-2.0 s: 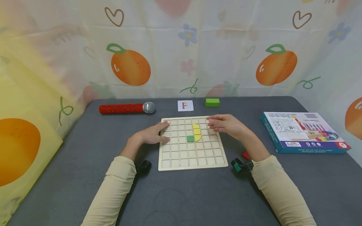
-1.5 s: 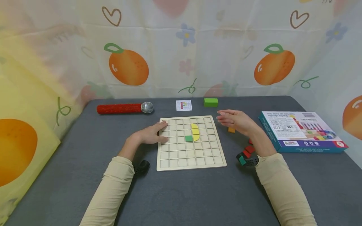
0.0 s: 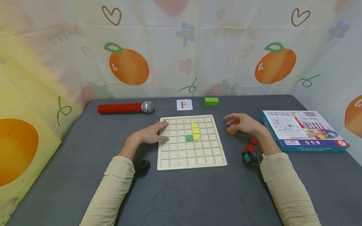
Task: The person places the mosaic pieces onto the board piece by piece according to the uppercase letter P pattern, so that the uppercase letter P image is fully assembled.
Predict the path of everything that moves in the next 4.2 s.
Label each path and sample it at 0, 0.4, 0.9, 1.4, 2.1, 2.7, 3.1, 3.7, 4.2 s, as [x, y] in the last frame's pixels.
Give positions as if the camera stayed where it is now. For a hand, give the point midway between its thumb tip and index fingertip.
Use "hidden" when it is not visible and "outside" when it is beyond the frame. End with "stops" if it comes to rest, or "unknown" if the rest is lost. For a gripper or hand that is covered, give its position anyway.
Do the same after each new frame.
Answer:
orange square tile: [231, 132] [231, 130] [231, 130] [231, 130] [231, 130] [230, 128] [226, 121] [218, 122] [209, 123]
right hand: [222, 124] [224, 126] [224, 126] [224, 127] [224, 127] [223, 126] [221, 120] [215, 120] [206, 121]

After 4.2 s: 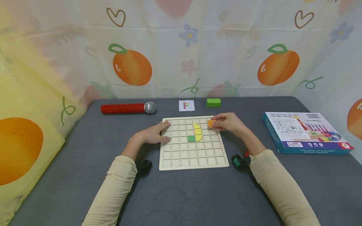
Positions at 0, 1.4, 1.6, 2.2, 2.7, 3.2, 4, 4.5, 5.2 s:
orange square tile: [211, 124] [191, 125] stops
right hand: [208, 122] [188, 124] [187, 124] [187, 123] [194, 117] [209, 116] [221, 127] [225, 138] [232, 148]

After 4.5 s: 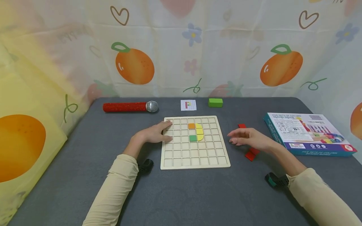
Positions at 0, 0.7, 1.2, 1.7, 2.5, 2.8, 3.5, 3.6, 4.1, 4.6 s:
red square tile: [250, 156] [250, 156] [250, 156] [250, 156] [247, 151] [242, 147] [233, 134] [231, 133] [219, 130] [209, 127]
right hand: [227, 138] [234, 148] [238, 153] [241, 154] [237, 151] [236, 147] [228, 133] [226, 132] [216, 129] [207, 126]

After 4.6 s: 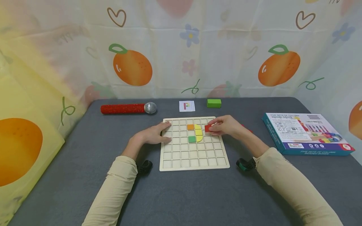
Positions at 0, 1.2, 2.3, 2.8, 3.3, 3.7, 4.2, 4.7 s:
red square tile: [208, 128] [191, 126] [183, 126] stops
right hand: [205, 127] [187, 124] [181, 125] [180, 125] [182, 121] [198, 116] [217, 111] [228, 111]

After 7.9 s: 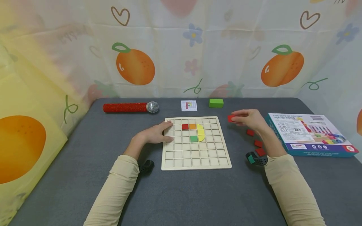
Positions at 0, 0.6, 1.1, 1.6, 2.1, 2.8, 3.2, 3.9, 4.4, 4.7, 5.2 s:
red square tile: [231, 118] [218, 122] [205, 126] [197, 129] [192, 130] [188, 131] stops
right hand: [228, 116] [215, 121] [202, 124] [194, 128] [188, 128] [185, 130] [183, 130] [182, 130] [190, 126] [202, 126] [219, 134]

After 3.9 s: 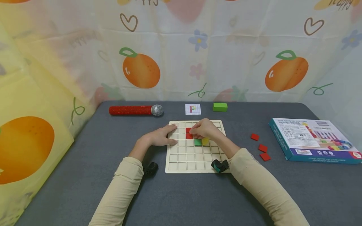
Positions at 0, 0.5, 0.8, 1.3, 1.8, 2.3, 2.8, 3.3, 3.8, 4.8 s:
right hand: [186, 133] [195, 129] [206, 129] [223, 137] [235, 142] [245, 143] [252, 143] [257, 152] [260, 155] [256, 149]

